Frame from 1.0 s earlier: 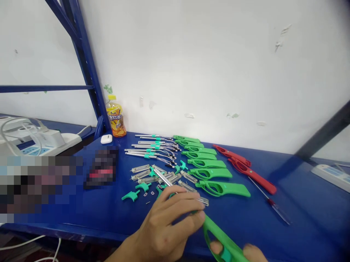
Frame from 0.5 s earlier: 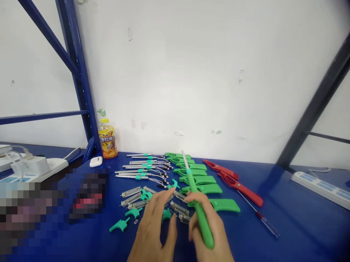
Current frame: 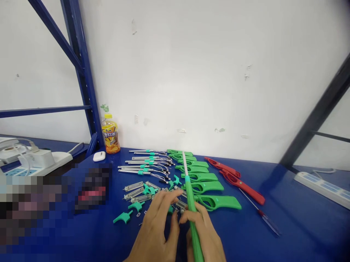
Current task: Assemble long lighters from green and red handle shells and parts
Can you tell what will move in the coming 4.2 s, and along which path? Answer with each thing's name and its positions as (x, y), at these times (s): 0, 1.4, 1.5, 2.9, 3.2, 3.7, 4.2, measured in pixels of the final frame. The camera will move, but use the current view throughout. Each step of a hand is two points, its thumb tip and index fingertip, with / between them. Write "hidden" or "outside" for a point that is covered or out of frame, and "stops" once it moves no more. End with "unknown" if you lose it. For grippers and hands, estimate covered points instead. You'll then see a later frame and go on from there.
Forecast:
green long lighter: hidden (194, 212) (190, 213) (198, 211) (190, 218) (176, 230) (168, 242)
tiny metal screw: (140, 223) (140, 223) (140, 223) hidden hidden (130, 199) hidden
left hand: (172, 210)/(182, 192) (177, 219)/(193, 213) (178, 222)/(194, 217) (135, 220)/(137, 229) (136, 216)/(140, 222) (137, 199)/(134, 207) (163, 222)/(165, 231)

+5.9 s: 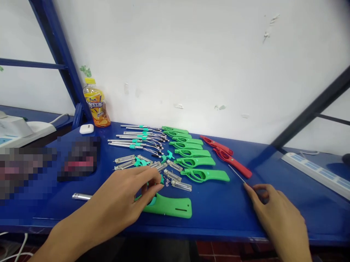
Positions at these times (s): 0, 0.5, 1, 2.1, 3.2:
green long lighter: (150, 203) (150, 203) (150, 203) (150, 203) (158, 206)
screwdriver with clear red handle: (249, 187) (236, 179) (214, 166) (193, 163) (196, 189)
tiny metal screw: hidden (157, 163) (151, 158) (142, 161) hidden
left hand: (159, 183)/(158, 191) (156, 164)/(157, 166) (148, 153)/(146, 157) (142, 154)/(143, 163) (173, 198)/(185, 189)

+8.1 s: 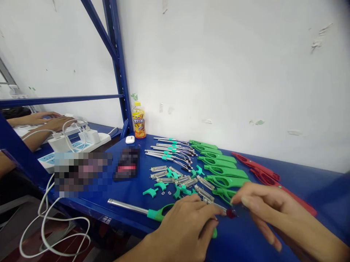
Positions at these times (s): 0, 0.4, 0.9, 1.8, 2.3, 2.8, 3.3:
screwdriver with clear red handle: (230, 213) (233, 213) (231, 209) (230, 211) (229, 211) (237, 209) (264, 194)
left hand: (216, 222)/(225, 220) (215, 222)/(226, 222) (212, 220)/(222, 223) (216, 223)/(225, 227) (216, 222)/(224, 229) (214, 216)/(224, 221) (210, 209)/(224, 212)
right hand: (235, 192)/(235, 210) (239, 193)/(228, 205) (231, 196)/(235, 203) (231, 194)/(227, 205) (231, 204)/(231, 201) (231, 196)/(235, 200) (270, 169)/(276, 191)

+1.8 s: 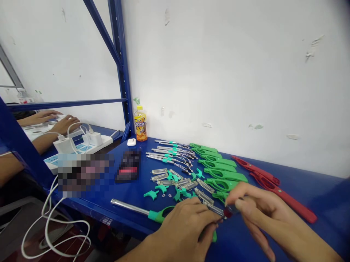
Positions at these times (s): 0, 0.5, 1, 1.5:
screwdriver with clear red handle: (227, 213) (227, 212) (234, 210) (260, 196)
left hand: (215, 225)/(223, 229) (215, 224)/(223, 231) (213, 218)/(223, 223) (209, 211)/(222, 215)
right hand: (229, 196)/(225, 208) (228, 205)/(229, 203) (229, 197)/(232, 202) (265, 172)/(272, 194)

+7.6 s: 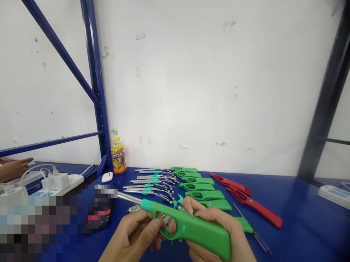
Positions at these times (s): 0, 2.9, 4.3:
green long lighter: (180, 224) (334, 238) (334, 238)
green handle shell: (241, 223) (241, 223) (221, 258)
metal nozzle tube with teal collar and wires: (145, 192) (149, 193) (142, 202)
left hand: (165, 217)/(164, 236) (149, 193)/(152, 196) (144, 210)/(145, 204)

